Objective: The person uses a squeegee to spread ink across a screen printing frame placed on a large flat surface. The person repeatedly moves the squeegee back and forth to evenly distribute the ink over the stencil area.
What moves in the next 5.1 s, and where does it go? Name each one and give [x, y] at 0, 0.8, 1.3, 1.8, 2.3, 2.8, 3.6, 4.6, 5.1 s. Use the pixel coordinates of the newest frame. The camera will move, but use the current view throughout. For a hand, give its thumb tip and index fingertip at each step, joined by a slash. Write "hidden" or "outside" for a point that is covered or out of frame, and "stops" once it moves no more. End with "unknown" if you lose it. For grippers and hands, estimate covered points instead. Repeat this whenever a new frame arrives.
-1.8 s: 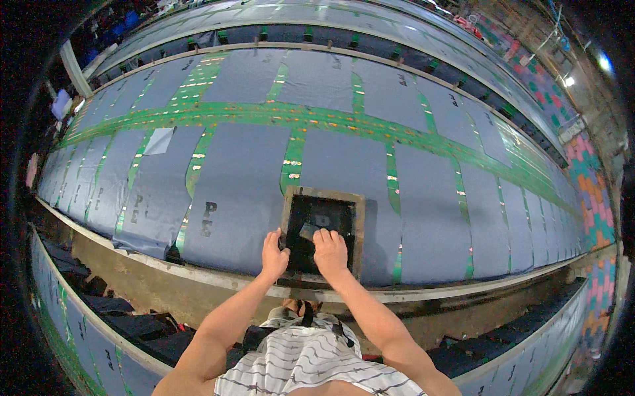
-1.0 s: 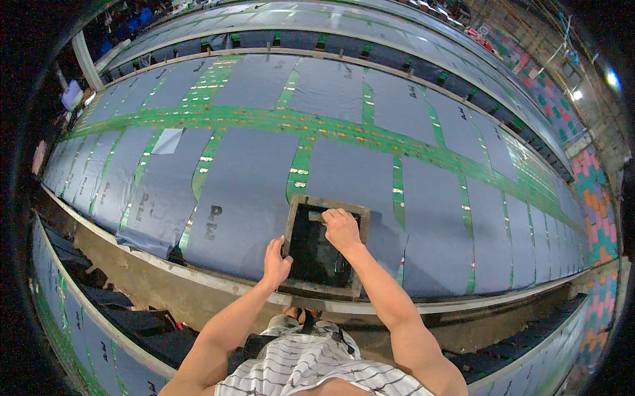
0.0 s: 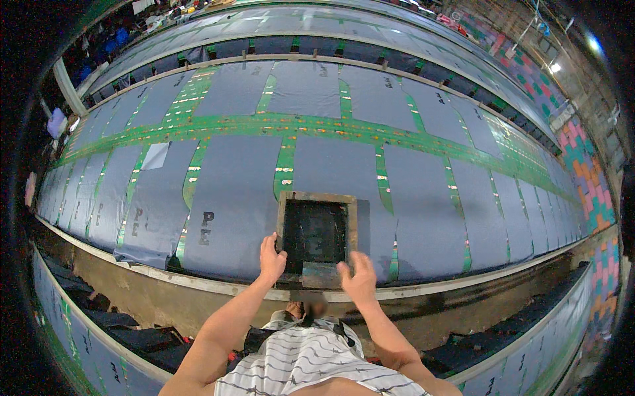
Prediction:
wooden screen printing frame: [316, 239] [339, 229] [415, 235] [418, 239] [414, 240] stops
small ink-stained squeegee: [320, 275] [320, 275] [320, 275] [320, 275] [320, 275] [320, 275] [406, 267] [406, 222] [404, 222]
left hand: [281, 253]/[273, 234] [299, 245]/[293, 223] [384, 249]/[377, 229] [389, 256]/[380, 237] [385, 255]/[377, 237] stops
right hand: [340, 265]/[350, 255] [377, 249]/[381, 248] [441, 249]/[443, 247] [443, 255]/[444, 254] [440, 257]/[441, 255] [438, 259]/[440, 255] [431, 272]/[430, 263] [426, 227]/[423, 219] [422, 227]/[420, 221]

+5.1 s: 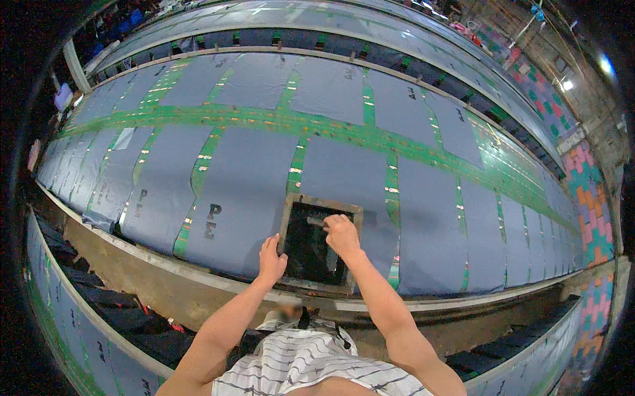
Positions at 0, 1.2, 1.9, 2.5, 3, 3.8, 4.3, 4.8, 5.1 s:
wooden screen printing frame: [319, 244] [319, 246] [320, 245] [383, 245] [417, 250] [414, 256] stops
small ink-stained squeegee: [321, 222] [426, 288] [426, 288] [426, 288] [426, 288] [426, 288] [426, 288] [420, 279] [427, 241]
left hand: [282, 255]/[275, 234] [282, 254]/[276, 233] [280, 257]/[275, 233] [345, 256]/[340, 235] [386, 263]/[381, 244] [384, 269]/[377, 249] stops
right hand: [329, 230]/[326, 222] [351, 267]/[358, 266] [349, 268]/[358, 268] [412, 266]/[416, 266] [441, 268]/[442, 267] [437, 273]/[439, 273] [440, 275]/[445, 270] [423, 285]/[424, 278] [431, 247]/[431, 242]

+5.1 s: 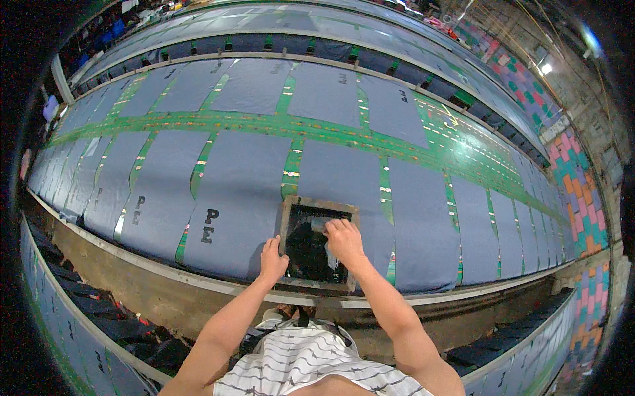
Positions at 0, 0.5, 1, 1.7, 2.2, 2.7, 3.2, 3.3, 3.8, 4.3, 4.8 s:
wooden screen printing frame: [319, 245] [319, 243] [319, 242] [319, 242] [319, 243] [319, 243] [319, 244] [319, 244] [318, 245] [317, 246] [387, 244]
small ink-stained squeegee: [325, 227] [336, 220] [337, 255] [319, 261] [318, 274] [321, 225] [322, 224] [319, 240] [315, 279] [376, 284] [376, 284]
right hand: [330, 233]/[330, 228] [333, 235]/[337, 233] [333, 260]/[340, 265] [327, 267]/[327, 262] [331, 279]/[324, 271] [329, 231]/[326, 224] [328, 231]/[329, 227] [326, 247]/[325, 242] [319, 292]/[320, 279] [351, 263]/[356, 265] [416, 261]/[417, 262]

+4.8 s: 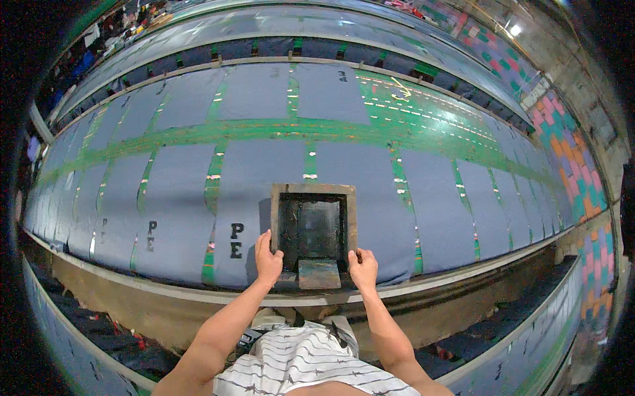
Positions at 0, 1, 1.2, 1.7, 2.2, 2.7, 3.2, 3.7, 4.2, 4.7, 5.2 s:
wooden screen printing frame: [313, 236] [347, 244] [347, 243] [345, 242] [345, 242] [346, 241] [346, 241] [345, 243] [347, 244] [345, 245] [369, 238]
small ink-stained squeegee: [319, 274] [319, 274] [319, 274] [341, 274] [342, 274] [338, 225] [339, 219] [344, 276] [424, 267] stops
left hand: [276, 253]/[268, 231] [314, 261]/[305, 242] [313, 260]/[304, 241] [313, 261]/[304, 241] [314, 260]/[303, 241] [315, 260]/[304, 242] [314, 261]/[303, 242] [315, 260]/[304, 242] [316, 259]/[305, 241] [313, 258]/[304, 240] [335, 255]/[328, 235]
right hand: [350, 252]/[355, 252] [381, 260]/[384, 259] [380, 259]/[384, 257] [360, 281]/[358, 270] [363, 277]/[358, 267] [355, 231]/[351, 221] [356, 226]/[353, 219] [363, 283]/[357, 272] [383, 258]/[389, 251] [384, 259]/[385, 255] [404, 257]/[405, 251]

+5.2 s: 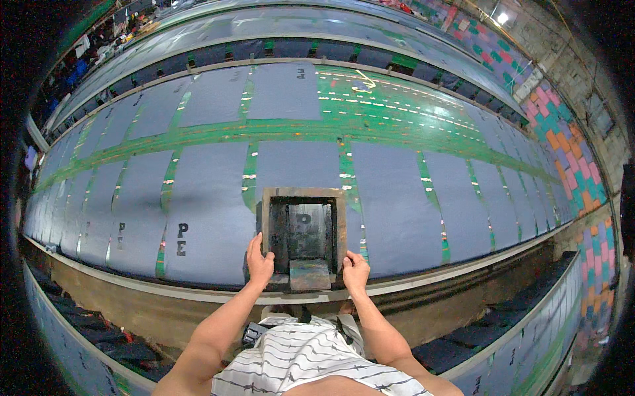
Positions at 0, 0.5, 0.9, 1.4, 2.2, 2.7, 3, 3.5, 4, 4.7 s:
wooden screen printing frame: [304, 238] [378, 230] [384, 231] [384, 236] stops
small ink-stained squeegee: [310, 275] [310, 275] [310, 275] [310, 275] [310, 275] [362, 265] [365, 262] [366, 261] [362, 218] [363, 217]
left hand: [268, 255]/[260, 234] [348, 248]/[338, 229] [353, 250]/[345, 233] [356, 254]/[348, 237] stops
right hand: [346, 258]/[348, 252] [413, 246]/[413, 240] [417, 248]/[417, 243] [416, 252]/[417, 247] [413, 253]/[415, 246] [399, 269]/[396, 260] [403, 266]/[400, 258] [399, 266]/[395, 255] [390, 224]/[387, 216] [393, 219]/[387, 214]

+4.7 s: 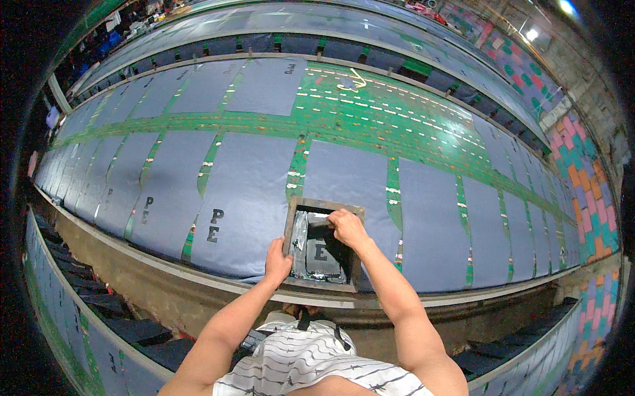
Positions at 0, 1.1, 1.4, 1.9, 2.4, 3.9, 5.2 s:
wooden screen printing frame: [322, 244] [322, 247] [330, 243] [403, 245] [417, 251] stops
small ink-stained squeegee: [324, 222] [397, 285] [397, 285] [397, 285] [397, 285] [397, 285] [406, 283]
left hand: [288, 256]/[282, 239] [288, 256]/[282, 238] [293, 255]/[288, 235] [371, 260]/[366, 240] [389, 264]/[384, 247] stops
right hand: [336, 228]/[331, 222] [357, 265]/[360, 266] [365, 266]/[368, 265] [430, 265]/[431, 263] [439, 269]/[440, 267] [438, 271]/[439, 270] [427, 290]/[425, 280]

